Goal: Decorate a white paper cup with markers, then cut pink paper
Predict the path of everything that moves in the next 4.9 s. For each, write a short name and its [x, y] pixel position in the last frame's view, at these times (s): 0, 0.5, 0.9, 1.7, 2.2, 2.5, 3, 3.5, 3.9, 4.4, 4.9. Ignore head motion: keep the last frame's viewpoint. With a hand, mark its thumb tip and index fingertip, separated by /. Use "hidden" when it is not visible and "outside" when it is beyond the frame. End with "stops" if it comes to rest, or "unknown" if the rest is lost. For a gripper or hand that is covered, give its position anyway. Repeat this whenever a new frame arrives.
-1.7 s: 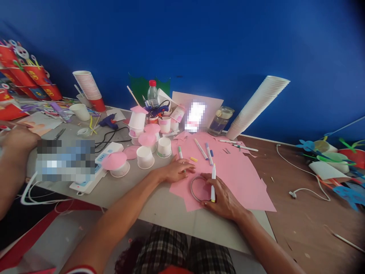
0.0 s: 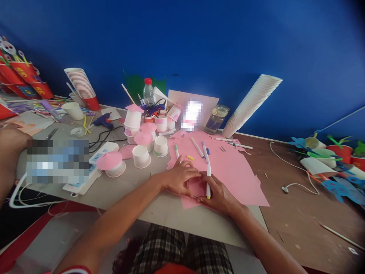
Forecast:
white marker with yellow end: [209, 180] [213, 179] [210, 180] [235, 175] [231, 175] [224, 176] [223, 178] [228, 200] [221, 222] [207, 230] [203, 222]
right hand: [198, 197]/[200, 184] [204, 198]/[206, 180] [206, 198]/[203, 182] [228, 176]/[224, 166] [232, 169]/[221, 170] [221, 172]/[218, 176] [220, 174]/[218, 178] [225, 197]/[222, 199] [217, 214]/[214, 218] [202, 226]/[197, 222] [200, 218]/[195, 216]

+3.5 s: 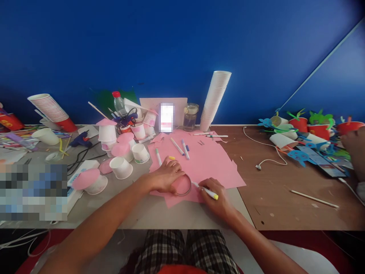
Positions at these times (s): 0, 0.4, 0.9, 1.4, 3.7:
white marker with yellow end: [205, 190] [200, 212] [186, 223] [184, 216] [155, 174]
left hand: [179, 194]/[185, 177] [178, 196]/[184, 178] [178, 195]/[184, 179] [178, 193]/[183, 178] [9, 143]/[31, 153]
right hand: [202, 188]/[200, 190] [195, 206]/[193, 209] [182, 220]/[177, 217] [181, 213]/[176, 212] [161, 183]/[165, 181]

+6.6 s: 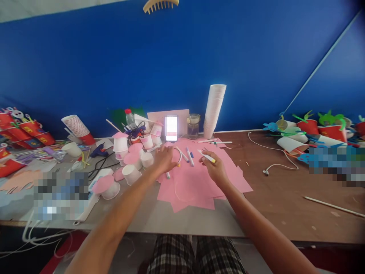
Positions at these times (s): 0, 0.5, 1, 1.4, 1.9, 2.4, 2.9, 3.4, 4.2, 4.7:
white marker with yellow end: [207, 157] [207, 158] [204, 159] [203, 158] [198, 160] [196, 164] [197, 163] [207, 157] stops
yellow marker cap: [179, 165] [179, 165] [178, 165] [178, 161] [179, 162] [182, 166] [184, 168] [205, 147] [213, 150] [213, 150]
left hand: [178, 163]/[175, 148] [179, 155]/[174, 143] [177, 164]/[180, 163] [177, 161]/[179, 161] [179, 161]/[181, 162] [182, 164]/[184, 166] [184, 168]/[187, 169] [174, 161]/[175, 161] [175, 170]/[176, 170] [176, 163]/[178, 159]
right hand: [203, 158]/[202, 154] [203, 162]/[202, 155] [201, 163]/[198, 157] [203, 159]/[199, 158] [203, 160]/[197, 161] [198, 162]/[193, 163] [201, 161]/[194, 163] [205, 162]/[202, 156] [203, 170]/[206, 158] [203, 169]/[207, 158]

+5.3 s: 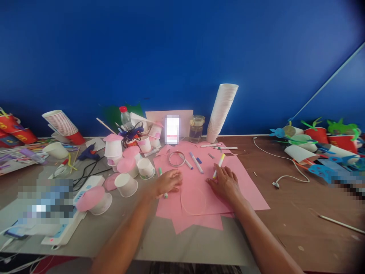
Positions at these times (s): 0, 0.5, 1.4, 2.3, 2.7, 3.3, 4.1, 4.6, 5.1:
white marker with yellow end: [218, 167] [219, 167] [218, 168] [235, 161] [200, 174] [188, 182] stops
yellow marker cap: [223, 157] [224, 157] [223, 157] [240, 153] [197, 163] hidden hidden hidden [183, 167]
pink paper sheet: [217, 187] [219, 187] [220, 184] [176, 141] [179, 143] [180, 150] [186, 160] [176, 146] [167, 143]
black-handled scissors: hidden hidden hidden [223, 166] [223, 166] [222, 167] [237, 178] [252, 190] [196, 178]
white marker with green cap: [163, 183] [164, 194] stops
left hand: [184, 175]/[183, 175] [178, 167]/[179, 169] [192, 184]/[187, 185] [155, 155]/[156, 156] [170, 160]/[169, 162] [168, 163]/[170, 159] [174, 169]/[175, 161] [166, 162]/[166, 154] [164, 159]/[164, 152]
right hand: [209, 178]/[214, 165] [211, 178]/[215, 165] [212, 177]/[215, 164] [225, 165]/[231, 154] [199, 183]/[198, 168] [226, 170]/[224, 166] unknown

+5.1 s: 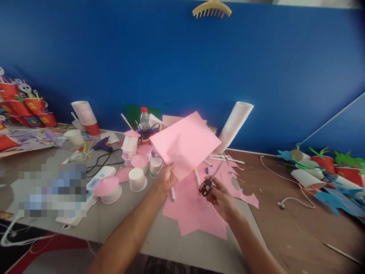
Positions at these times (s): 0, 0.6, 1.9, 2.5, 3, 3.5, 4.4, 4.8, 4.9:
pink paper sheet: [186, 145] [188, 144] [189, 146] [189, 146] [190, 145] [191, 145] [194, 146] stops
black-handled scissors: [209, 182] [199, 182] [202, 181] [201, 181] [200, 182] [199, 184] stops
left hand: [177, 160]/[178, 153] [181, 163]/[182, 156] [186, 166]/[189, 160] [186, 166]/[188, 159] [185, 166]/[188, 162] [186, 166]/[188, 165] [184, 165]/[184, 158] stops
right hand: [206, 184]/[206, 181] [196, 185]/[191, 185] [199, 182]/[195, 190] [197, 182]/[195, 189] [195, 183]/[194, 188] [194, 185]/[193, 187] [192, 190]/[193, 189] stops

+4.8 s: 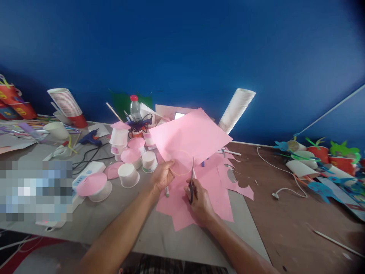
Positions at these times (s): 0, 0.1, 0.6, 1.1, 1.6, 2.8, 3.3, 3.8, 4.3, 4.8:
pink paper sheet: [190, 139] [190, 140] [191, 140] [190, 140] [189, 141] [193, 147] [195, 149] [197, 149] [197, 155] [197, 157]
black-handled scissors: [192, 182] [192, 182] [191, 183] [190, 184] [190, 185] [190, 185] [189, 187] [189, 186] [187, 190] [187, 190]
left hand: [177, 160]/[176, 152] [178, 160]/[176, 152] [176, 159]/[175, 150] [175, 159]/[175, 153] [175, 158]/[175, 153] [176, 161]/[176, 156] stops
right hand: [185, 187]/[186, 185] [185, 186]/[186, 185] [184, 190]/[186, 186] [183, 189]/[185, 186] [184, 190]/[185, 188] [184, 190]/[185, 188] [182, 191]/[183, 190] [183, 191]/[184, 189] [181, 193]/[183, 192] [180, 193]/[182, 192]

